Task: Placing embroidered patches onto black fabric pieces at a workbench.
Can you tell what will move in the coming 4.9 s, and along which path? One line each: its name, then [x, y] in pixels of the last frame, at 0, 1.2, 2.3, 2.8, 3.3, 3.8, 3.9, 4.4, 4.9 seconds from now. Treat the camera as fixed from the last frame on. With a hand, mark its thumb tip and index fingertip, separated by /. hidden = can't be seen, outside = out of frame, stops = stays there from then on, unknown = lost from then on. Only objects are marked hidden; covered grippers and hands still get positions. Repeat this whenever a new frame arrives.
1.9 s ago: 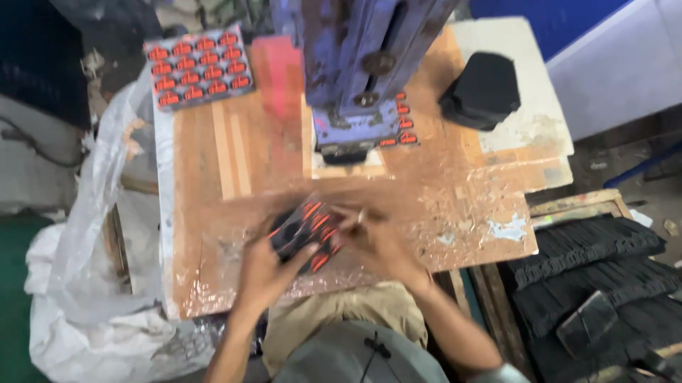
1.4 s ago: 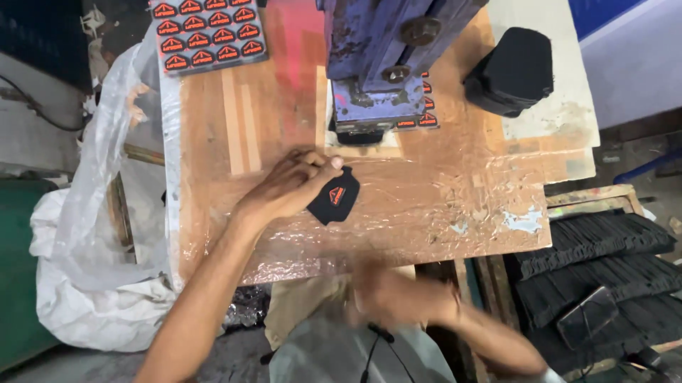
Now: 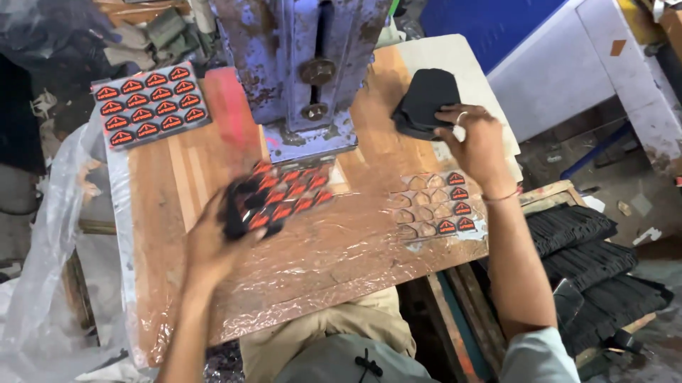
clear sheet with a few orange patches: [435, 205] [435, 205] [435, 205] [454, 223] [307, 184] [279, 153] [279, 159] [277, 158] [246, 156]
clear sheet with many orange patches: [286, 195] [170, 234] [150, 233] [150, 233] [150, 233] [150, 233] [150, 233] [150, 233] [150, 243]
black fabric piece: [247, 209] [124, 265] [107, 267] [107, 267] [107, 267] [107, 267] [107, 267] [107, 267] [100, 277]
black fabric piece: [433, 98] [360, 201] [303, 176] [302, 176] [294, 180] [299, 173] [302, 177] [304, 176] [290, 173]
left hand: [262, 233]/[233, 184] [148, 286]/[97, 252] [302, 215]/[290, 182] [298, 218]/[290, 186] [296, 218]/[288, 184] [300, 210]/[283, 176] [301, 211]/[284, 176] [303, 213]/[288, 179] [130, 281]/[98, 277]
right hand: [436, 134]/[439, 112] [398, 243]/[389, 213] [327, 206]/[328, 181] [482, 222]/[483, 218] [337, 183]/[337, 169] [337, 153]/[341, 160] [337, 155]/[339, 159] [340, 156]/[338, 156] [382, 216]/[376, 203]

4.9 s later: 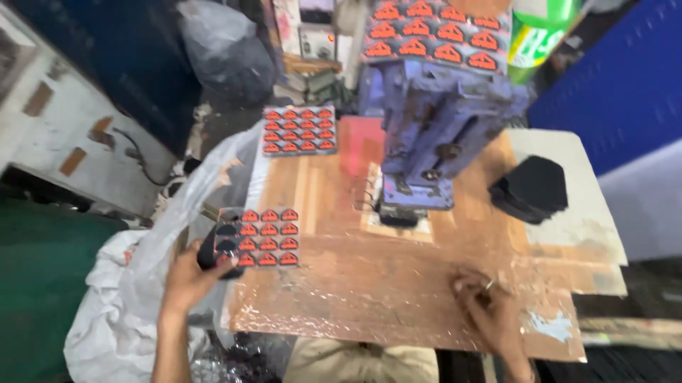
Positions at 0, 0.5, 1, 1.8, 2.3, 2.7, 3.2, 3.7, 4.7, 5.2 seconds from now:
clear sheet with a few orange patches: [371, 194] [371, 194] [371, 194] [371, 194] [393, 209] [282, 228] [273, 235] stops
clear sheet with many orange patches: [258, 237] [384, 253] [455, 290] [509, 277] [508, 279] [508, 279] [508, 279] [508, 279] [509, 290] [409, 237]
black fabric piece: [221, 250] [345, 258] [353, 252] hidden hidden hidden hidden hidden hidden hidden
black fabric piece: [399, 219] [399, 219] [399, 219] [404, 216] [390, 204] [282, 234] [276, 244] stops
black fabric piece: hidden hidden hidden hidden [534, 181] [478, 196] [402, 218] [401, 224] [396, 220] [395, 221]
left hand: [235, 262]/[215, 250] [354, 269]/[344, 238] [360, 285]/[339, 218] [384, 236]/[397, 216] [377, 231]/[390, 222] [274, 273]/[285, 255] [386, 246]/[383, 208] [393, 249]/[387, 215] [382, 257]/[382, 228] [370, 254]/[376, 234]
right hand: [461, 287]/[458, 272] [396, 273]/[396, 262] [458, 298]/[462, 285] [537, 277]/[554, 269] [527, 205]/[536, 190] [522, 255]/[524, 240] [398, 260]/[413, 222] [412, 265]/[419, 222] [544, 307]/[544, 299] [435, 240]/[437, 216]

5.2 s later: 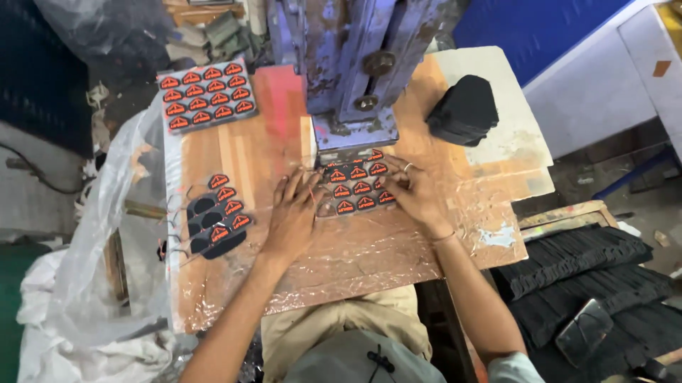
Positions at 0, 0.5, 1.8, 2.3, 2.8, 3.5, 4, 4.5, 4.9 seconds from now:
clear sheet with a few orange patches: [209, 217] [209, 217] [304, 226] [385, 206] [443, 191] [447, 212] stops
clear sheet with many orange patches: [354, 184] [358, 189] [353, 176] [353, 176] [353, 176] [360, 181] [283, 245] [266, 254] [218, 235]
black fabric piece: [214, 227] [214, 227] [302, 237] [324, 228] [242, 203] hidden hidden hidden hidden
black fabric piece: [337, 170] [340, 176] [332, 162] [332, 162] [332, 162] [331, 156] [257, 205] [245, 216] [182, 203]
black fabric piece: hidden hidden hidden hidden hidden hidden [468, 102] [474, 110] [357, 209]
left hand: [322, 210]/[324, 189] [323, 207]/[324, 176] [305, 225]/[294, 210] [327, 200]/[326, 208] [277, 227]/[279, 211] [346, 161]/[315, 117] [272, 227]/[265, 217] [243, 233]/[244, 236] [205, 213]/[164, 200]
right hand: [383, 180]/[381, 155] [391, 184]/[393, 160] [329, 232]/[326, 211] [363, 238]/[364, 233] [468, 210]/[470, 197] [484, 187]/[506, 164] [473, 133]/[477, 112] [496, 120]/[495, 115] [366, 273]/[369, 234]

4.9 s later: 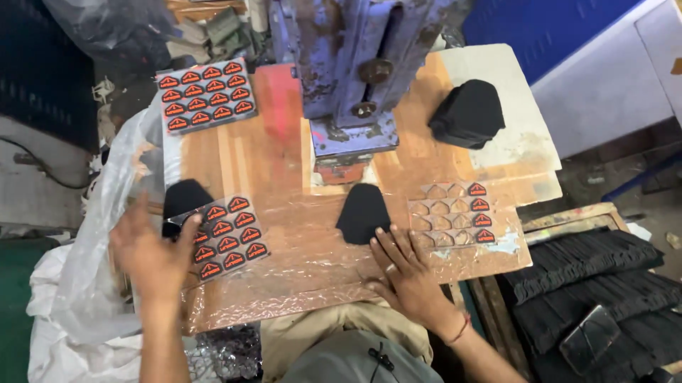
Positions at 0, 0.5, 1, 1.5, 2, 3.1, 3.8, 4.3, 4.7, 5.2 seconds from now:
clear sheet with a few orange patches: [453, 215] [453, 215] [453, 215] [384, 204] [296, 223] [319, 194] [309, 192] stops
clear sheet with many orange patches: [222, 238] [215, 244] [215, 244] [215, 244] [215, 244] [215, 244] [194, 269] [339, 256] [364, 316] [434, 225]
black fabric piece: [186, 205] [189, 210] [189, 210] [189, 210] [189, 210] [189, 210] [146, 241] [311, 222] [307, 226] hidden
black fabric piece: [362, 214] [340, 179] [344, 179] [340, 177] [346, 176] [342, 178] stops
left hand: [209, 216]/[168, 202] [336, 213]/[324, 178] [334, 215]/[326, 182] [334, 217]/[327, 183] [331, 220]/[330, 187] [327, 211]/[329, 180] [175, 253]/[154, 247] [320, 214]/[318, 215] [308, 222]/[300, 205] [175, 217]/[122, 204]
right hand: [370, 279]/[374, 239] [359, 208]/[359, 174] [462, 209]/[470, 205] [415, 222]/[407, 213] [336, 226]/[328, 210] [353, 197]/[360, 176] [395, 260]/[390, 239] [353, 231]/[353, 221] [388, 283]/[381, 280] [470, 202]/[477, 192]

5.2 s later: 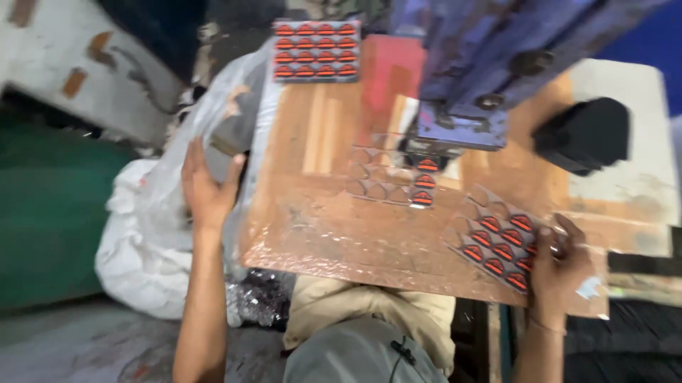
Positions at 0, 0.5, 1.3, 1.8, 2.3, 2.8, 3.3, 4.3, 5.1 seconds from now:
clear sheet with a few orange patches: [394, 172] [407, 180] [277, 204] [273, 202] [273, 202] [273, 202] [273, 202] [273, 202] [368, 245]
clear sheet with many orange patches: [499, 240] [543, 253] [543, 253] [543, 253] [556, 265] [435, 196] [435, 173] stops
black fabric piece: [426, 161] [422, 154] [293, 156] [288, 155] [288, 155] [288, 155] [288, 155] [288, 155] [388, 199]
black fabric piece: hidden [589, 124] [421, 193] [419, 165] [417, 165] [416, 165] [417, 166] [412, 161] [412, 161]
left hand: [244, 164]/[202, 139] [415, 159]/[412, 111] [301, 178]/[280, 132] [394, 195]/[398, 159] [390, 198]/[394, 166] [388, 199]/[398, 168] [388, 192]/[392, 157] [353, 183]/[346, 145] [395, 200]/[401, 184]
right hand: [544, 227]/[555, 219] [579, 188]/[623, 159] [408, 263]/[429, 219] [423, 200]/[433, 167] [554, 270]/[580, 259] [457, 198]/[463, 175] [458, 173]/[469, 151] [463, 199]/[477, 171] [394, 223]/[399, 214]

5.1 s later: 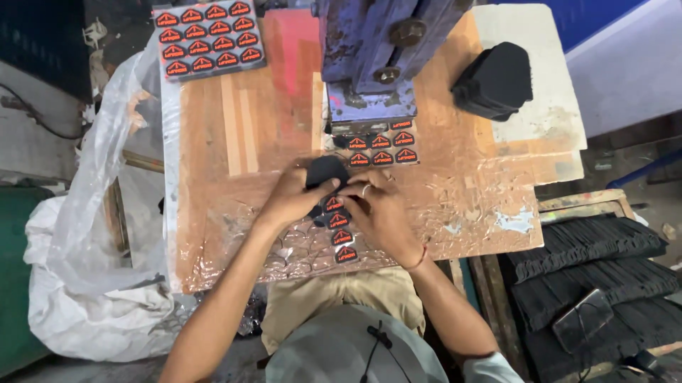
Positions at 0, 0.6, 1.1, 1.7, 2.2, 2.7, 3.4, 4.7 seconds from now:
clear sheet with a few orange patches: [317, 234] [424, 200] [447, 197] [480, 196] [480, 196] [480, 196] [514, 216] [322, 141]
clear sheet with many orange patches: [375, 145] [375, 145] [375, 145] [348, 153] [210, 198] stops
black fabric piece: [326, 184] [188, 201] hidden hidden hidden hidden hidden hidden
black fabric piece: [350, 140] [350, 140] [350, 140] [313, 124] [175, 179] stops
black fabric piece: hidden hidden hidden [500, 76] [364, 188] [353, 137] stops
left hand: [338, 183]/[342, 165] [194, 206]/[156, 173] [277, 152]/[234, 106] [331, 148]/[309, 97] [204, 199]/[152, 161] [340, 174]/[332, 137] [337, 177]/[331, 143] [334, 176]/[333, 141]
right hand: [342, 205]/[344, 196] [476, 185]/[473, 179] [502, 181]/[508, 169] [496, 115]/[507, 91] [382, 240]/[389, 210] [365, 178]/[372, 137] [547, 226]/[548, 225] [367, 160]/[367, 140]

